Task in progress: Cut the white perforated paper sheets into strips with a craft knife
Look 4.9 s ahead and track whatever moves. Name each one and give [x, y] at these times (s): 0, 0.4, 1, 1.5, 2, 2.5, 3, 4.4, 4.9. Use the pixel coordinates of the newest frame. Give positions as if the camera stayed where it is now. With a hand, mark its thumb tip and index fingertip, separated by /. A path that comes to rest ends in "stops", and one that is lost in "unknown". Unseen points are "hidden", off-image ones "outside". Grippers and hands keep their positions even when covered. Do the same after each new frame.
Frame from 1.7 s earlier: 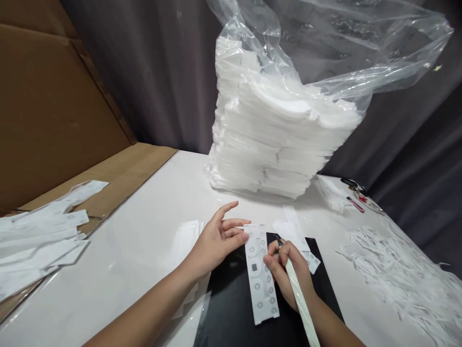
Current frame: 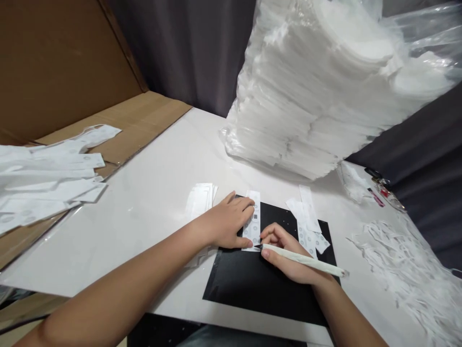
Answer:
white craft knife: [302, 259] [297, 260] [295, 272] [306, 281] [311, 239] [306, 239] [306, 237] [316, 291] [302, 297]
white patterned paper strip: [253, 221] [253, 221] [254, 220] [253, 222] [255, 263] stops
left hand: [251, 244]/[252, 221] [248, 248]/[254, 220] [248, 248]/[254, 219] [247, 252]/[254, 219] [239, 288]/[254, 281] [247, 285]/[257, 280] [246, 282]/[257, 279] outside [253, 289]/[260, 244]
right hand: [263, 252]/[263, 246] [259, 259]/[265, 261] [258, 258]/[261, 264] [275, 241]/[273, 246] [277, 223]/[278, 228] [273, 228]/[273, 232] [274, 228]/[273, 232] [276, 261]/[279, 271] [269, 265]/[267, 275]

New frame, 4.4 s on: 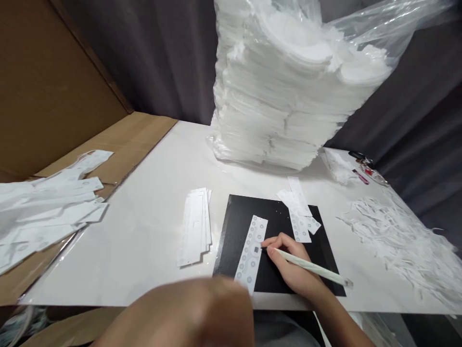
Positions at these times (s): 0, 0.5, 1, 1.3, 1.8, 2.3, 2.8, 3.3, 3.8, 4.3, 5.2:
white craft knife: [306, 265] [296, 273] [328, 269] [344, 259] [313, 235] [320, 231] [322, 277] [304, 243] [310, 243] [309, 251] [305, 256]
white patterned paper strip: [251, 253] [253, 252] [254, 253] [260, 268] [188, 229] [194, 225] [199, 221] stops
white patterned paper strip: [298, 202] [298, 202] [298, 202] [298, 202] [298, 202] [307, 200] [262, 249] [263, 247] [257, 232] [259, 223] [257, 221]
left hand: [236, 332]/[251, 320] [254, 275]/[256, 236] [254, 273]/[255, 236] [253, 266]/[272, 253] [189, 217]/[192, 213] [194, 212]/[195, 198] [253, 253]/[261, 237] [243, 228]/[254, 215] [253, 254]/[259, 238] [255, 246]/[259, 237] [256, 245]/[256, 239]
right hand: [270, 247]/[273, 255] [265, 252]/[264, 260] [310, 235]/[308, 233] [324, 230]/[324, 234] [302, 211]/[303, 217] [317, 200]/[323, 214] [289, 234]/[298, 241] [287, 210]/[290, 217] [290, 210]/[287, 217] [272, 249]/[276, 251] [270, 255]/[276, 258]

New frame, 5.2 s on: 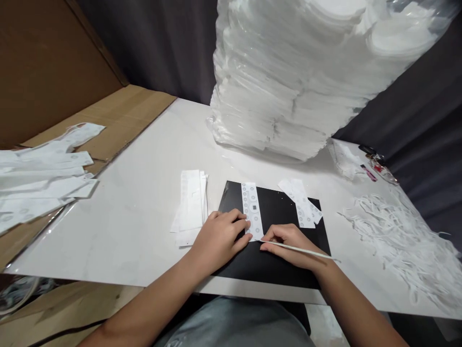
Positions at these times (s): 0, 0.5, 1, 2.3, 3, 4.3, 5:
white craft knife: [299, 250] [318, 256] [297, 216] [314, 224] [296, 257] [328, 256] [298, 237]
white patterned paper strip: [251, 210] [252, 212] [256, 238] [256, 239] [255, 233] [181, 216] [176, 218]
left hand: [249, 235]/[249, 228] [248, 238]/[247, 232] [252, 263]/[245, 264] [254, 264]/[264, 233] [259, 255]/[261, 221] [189, 201]/[193, 187] [192, 143]/[195, 141]
right hand: [262, 246]/[268, 249] [288, 220]/[284, 222] [266, 202]/[270, 209] [288, 197]/[287, 202] [262, 234]/[263, 242] [320, 221]/[312, 223] [297, 225]/[305, 217]

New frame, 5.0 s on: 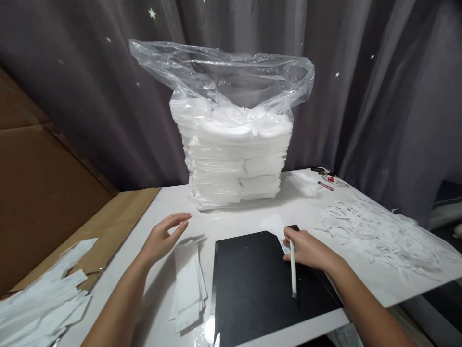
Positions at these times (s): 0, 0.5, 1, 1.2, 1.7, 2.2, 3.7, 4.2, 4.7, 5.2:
white craft knife: [293, 267] [310, 274] [301, 260] [287, 274] [260, 305] [257, 250] [267, 275] [277, 272] [272, 293] [274, 279]
white patterned paper strip: [282, 235] [285, 235] [282, 230] [260, 210] [236, 270] [245, 261] [231, 257] [230, 246] [232, 250] [234, 253]
left hand: [186, 223]/[188, 219] [180, 234]/[183, 231] [188, 240]/[191, 238] [189, 241]/[193, 224] [207, 275]/[215, 248] [235, 263]/[236, 243] [237, 285]/[236, 243] [235, 293]/[240, 244] unknown
right hand: [288, 256]/[290, 245] [295, 243]/[304, 248] [290, 231]/[298, 238] [270, 232]/[277, 243] [249, 287]/[252, 285] [251, 226]/[259, 232] [242, 284]/[241, 287] [247, 260]/[242, 262] [242, 278]/[239, 283] [244, 275]/[240, 279]

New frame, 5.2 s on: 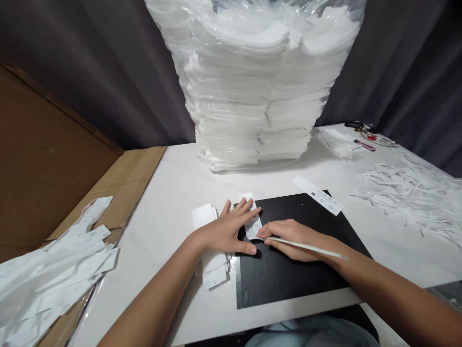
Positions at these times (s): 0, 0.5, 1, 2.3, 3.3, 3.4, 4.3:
white craft knife: [303, 247] [304, 240] [302, 246] [303, 206] [296, 246] [297, 243] [300, 223]
white patterned paper strip: [251, 217] [255, 221] [254, 221] [273, 256] [272, 257] [272, 257] [263, 244]
left hand: [259, 255]/[261, 207] [260, 249]/[264, 210] [260, 248]/[265, 210] [265, 287]/[292, 251] [264, 290]/[292, 254] [263, 291]/[292, 255] [257, 235]/[256, 204]
right hand: [266, 241]/[262, 244] [269, 251]/[267, 254] [270, 255]/[265, 257] [272, 212]/[272, 218] [269, 222]/[269, 230] [270, 218]/[268, 222] [268, 230]/[272, 237]

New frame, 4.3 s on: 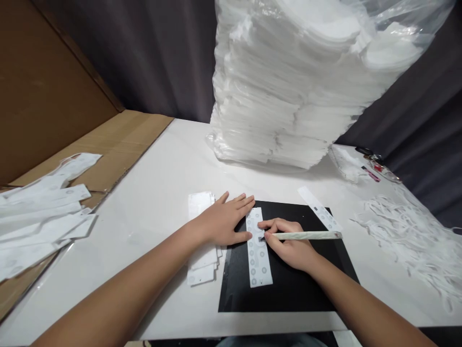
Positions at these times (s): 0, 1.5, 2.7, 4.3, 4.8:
white craft knife: [303, 235] [337, 225] [320, 259] outside outside
left hand: [253, 236]/[258, 204] [253, 235]/[262, 201] [279, 232]/[277, 234] outside outside
right hand: [267, 234]/[270, 243] [303, 201]/[301, 201] [310, 232]/[305, 231] outside outside

